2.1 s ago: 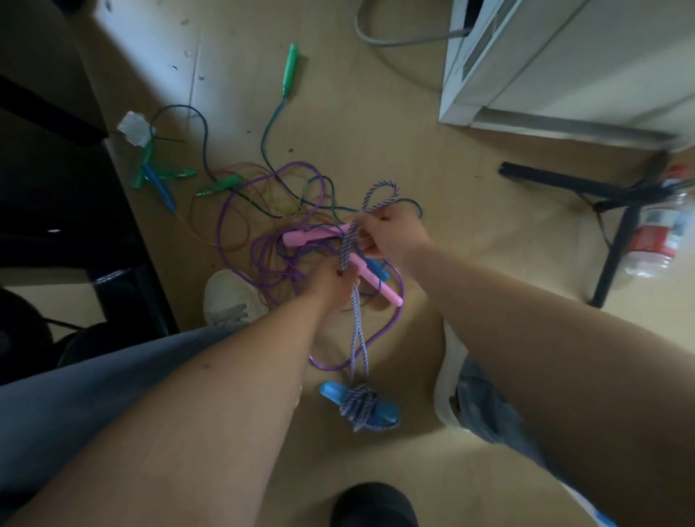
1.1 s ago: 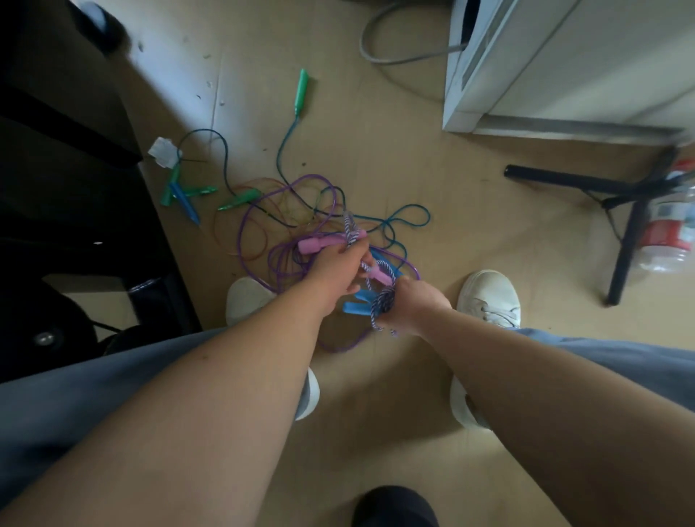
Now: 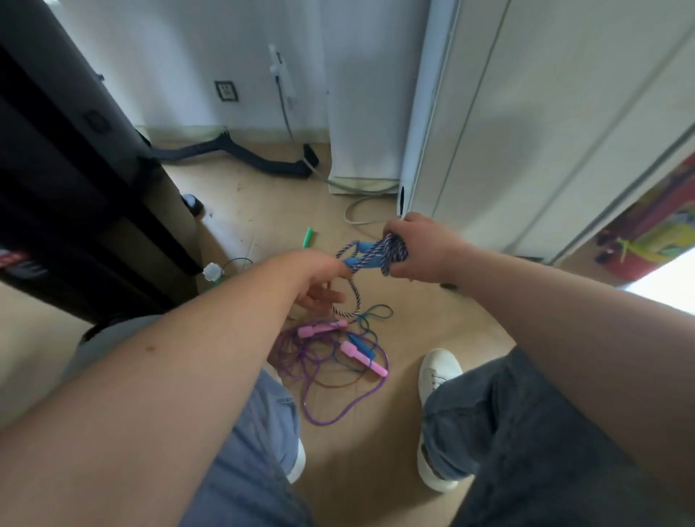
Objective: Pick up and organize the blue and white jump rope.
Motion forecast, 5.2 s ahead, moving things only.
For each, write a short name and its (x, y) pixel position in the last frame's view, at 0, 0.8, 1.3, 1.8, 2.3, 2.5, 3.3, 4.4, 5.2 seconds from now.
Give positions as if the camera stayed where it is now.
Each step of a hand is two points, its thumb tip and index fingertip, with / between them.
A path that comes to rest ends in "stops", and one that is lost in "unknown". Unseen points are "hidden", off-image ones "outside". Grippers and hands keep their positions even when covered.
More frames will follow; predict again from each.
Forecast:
blue and white jump rope: (379, 255) (385, 220) (384, 212) (361, 169) (367, 157) (356, 168) (390, 174) (355, 182) (395, 207)
left hand: (351, 271)/(344, 276) (388, 248)/(381, 238) (392, 247)/(385, 211) (364, 187)/(356, 189) (365, 171)/(376, 187) (372, 171)/(401, 191) (367, 187)/(374, 231) (361, 207)/(361, 219) (391, 213)/(362, 232)
right hand: (386, 270)/(385, 237) (388, 235)/(376, 207) (385, 224)/(374, 199) (382, 154)/(389, 150) (367, 183)/(373, 171) (352, 195)/(368, 167) (415, 196)/(413, 194) (382, 215)/(374, 208) (429, 208)/(423, 209)

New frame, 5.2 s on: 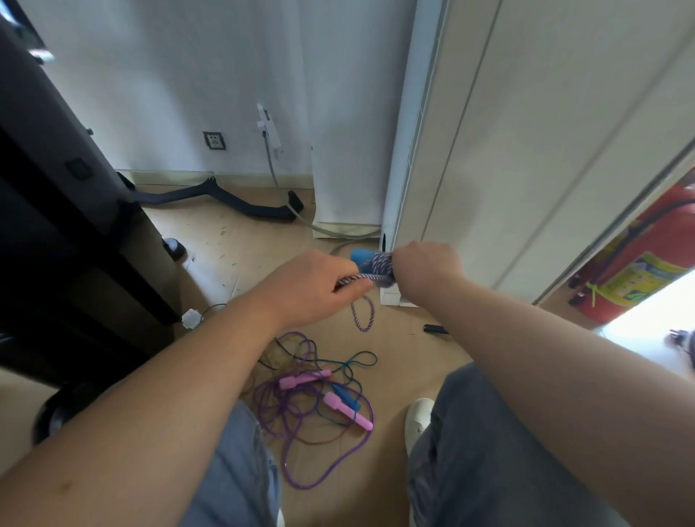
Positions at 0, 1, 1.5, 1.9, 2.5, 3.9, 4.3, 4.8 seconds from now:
blue and white jump rope: (376, 268) (367, 244) (321, 317) (371, 233) (357, 292) (327, 255) (342, 272) (334, 272)
left hand: (371, 279)/(343, 296) (344, 288)/(323, 311) (326, 258)/(293, 281) (333, 273)/(317, 301) (357, 295)/(316, 311) (317, 223)/(318, 234) (343, 255)/(321, 215) (316, 249)/(319, 242)
right hand: (408, 267)/(402, 266) (384, 254)/(388, 251) (336, 316)/(346, 318) (372, 241)/(380, 245) (381, 293)/(382, 293) (311, 291)/(324, 230) (343, 244)/(324, 236) (344, 238)/(340, 249)

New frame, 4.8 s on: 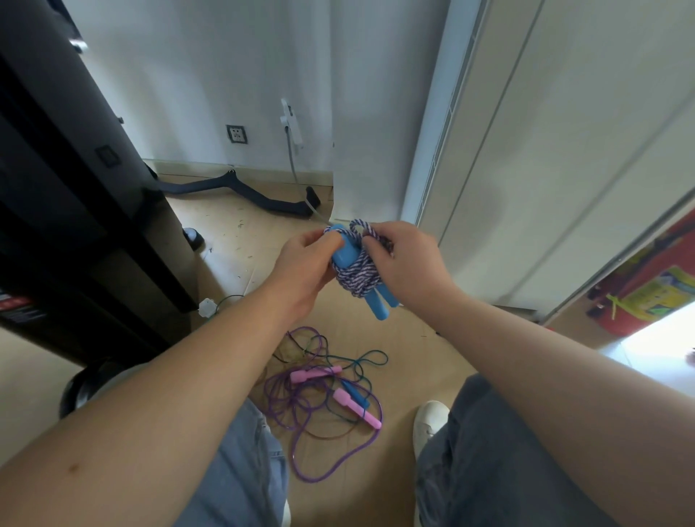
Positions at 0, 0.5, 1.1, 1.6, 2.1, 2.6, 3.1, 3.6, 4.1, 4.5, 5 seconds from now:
blue and white jump rope: (357, 268) (351, 280) (360, 291) (357, 291) (352, 296) (373, 270) (360, 288) (344, 290) (343, 321) (346, 341) (374, 295)
left hand: (341, 244)/(344, 238) (337, 245)/(338, 253) (334, 256)/(361, 250) (339, 268)/(351, 260) (328, 255)/(338, 268) (371, 276)/(377, 282) (355, 250)/(353, 257) (321, 229)/(317, 234) (359, 265)/(352, 264) (362, 274)/(351, 272) (360, 254)/(365, 251)
right hand: (370, 235)/(365, 246) (355, 252)/(357, 260) (371, 260)/(351, 246) (367, 263)/(351, 258) (359, 279)/(333, 251) (377, 285)/(370, 246) (347, 322)/(351, 287) (337, 308)/(342, 273) (347, 286)/(360, 276) (354, 293)/(359, 297) (376, 243)/(373, 241)

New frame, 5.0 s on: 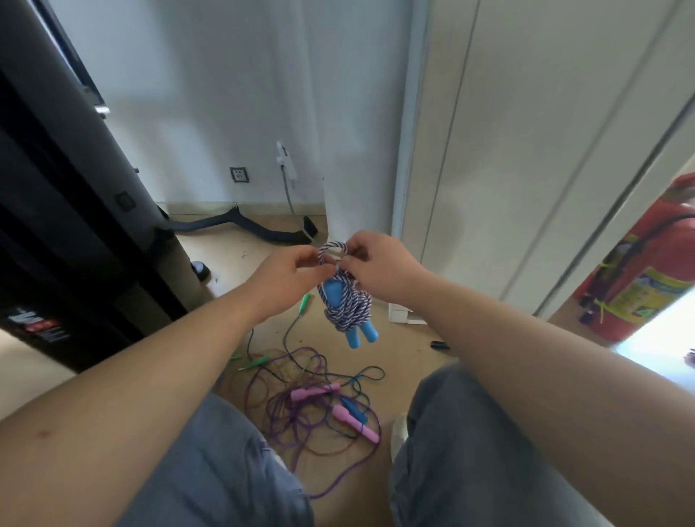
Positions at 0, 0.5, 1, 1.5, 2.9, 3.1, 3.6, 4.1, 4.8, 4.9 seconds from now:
blue and white jump rope: (345, 301) (319, 266) (285, 123) outside outside outside outside stops
left hand: (331, 267)/(336, 264) (310, 234)/(306, 242) (260, 70)/(265, 80) outside outside outside outside outside outside outside
right hand: (343, 256)/(342, 255) (314, 232)/(313, 234) (277, 63)/(271, 62) outside outside outside outside outside outside outside

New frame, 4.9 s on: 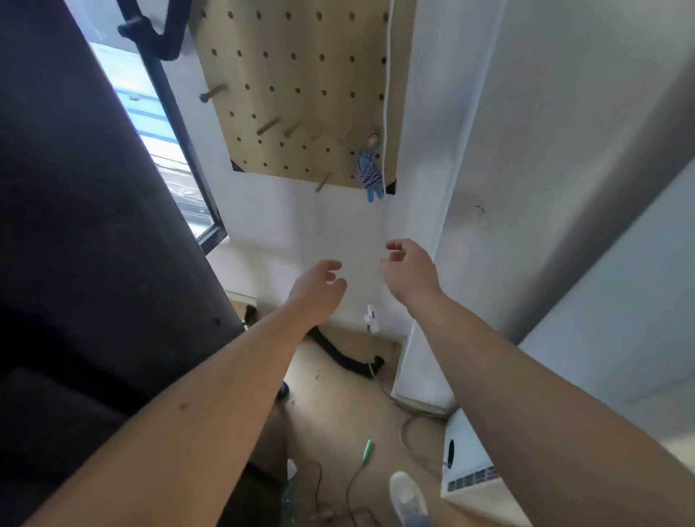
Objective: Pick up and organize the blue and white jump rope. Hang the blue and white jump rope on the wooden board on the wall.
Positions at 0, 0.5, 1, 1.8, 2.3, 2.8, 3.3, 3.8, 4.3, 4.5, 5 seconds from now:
orange jump rope with green handles: (323, 525) (323, 525) (323, 525) (323, 525) (323, 525) outside outside outside outside outside outside
left hand: (342, 275)/(340, 259) (377, 407)/(372, 382) outside/(417, 505) outside outside outside outside outside outside outside outside
right hand: (384, 259)/(387, 242) (412, 410)/(409, 384) outside/(432, 503) outside outside outside outside outside outside outside outside

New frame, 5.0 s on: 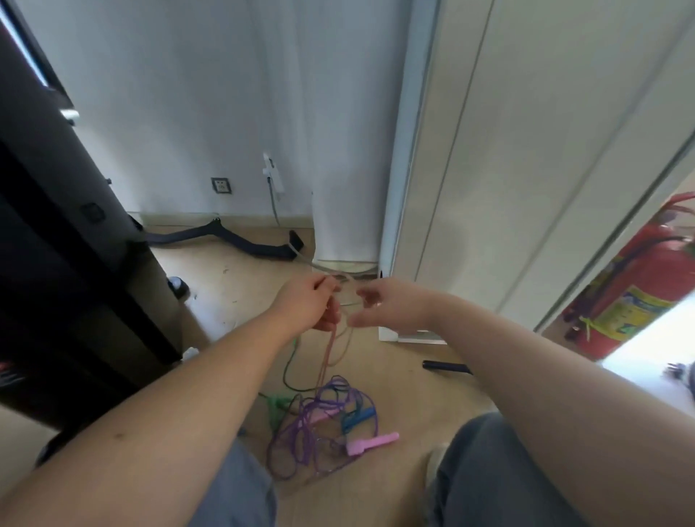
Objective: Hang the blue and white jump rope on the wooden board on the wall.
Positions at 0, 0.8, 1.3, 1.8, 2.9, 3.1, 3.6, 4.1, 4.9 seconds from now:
orange jump rope with green handles: (335, 328) (348, 295) (350, 303) (364, 277) (343, 358) (339, 348) (341, 347) (340, 342) (355, 326)
purple jump rope with pink handles: (320, 429) (332, 377) (336, 380) (359, 427) stops
left hand: (331, 277)/(342, 288) (342, 333)/(346, 336) (337, 263)/(349, 262) (353, 312)/(353, 299) (319, 273)/(325, 268) (310, 270)/(317, 264) (314, 266)/(324, 261) (308, 262)/(317, 257) (339, 318)/(358, 309)
right hand: (344, 318)/(355, 298) (347, 248)/(342, 268) (336, 324)/(345, 303) (364, 261)/(362, 285) (366, 377)/(348, 357) (355, 370)/(344, 350) (342, 344)/(347, 348) (324, 331)/(325, 344) (351, 332)/(348, 326)

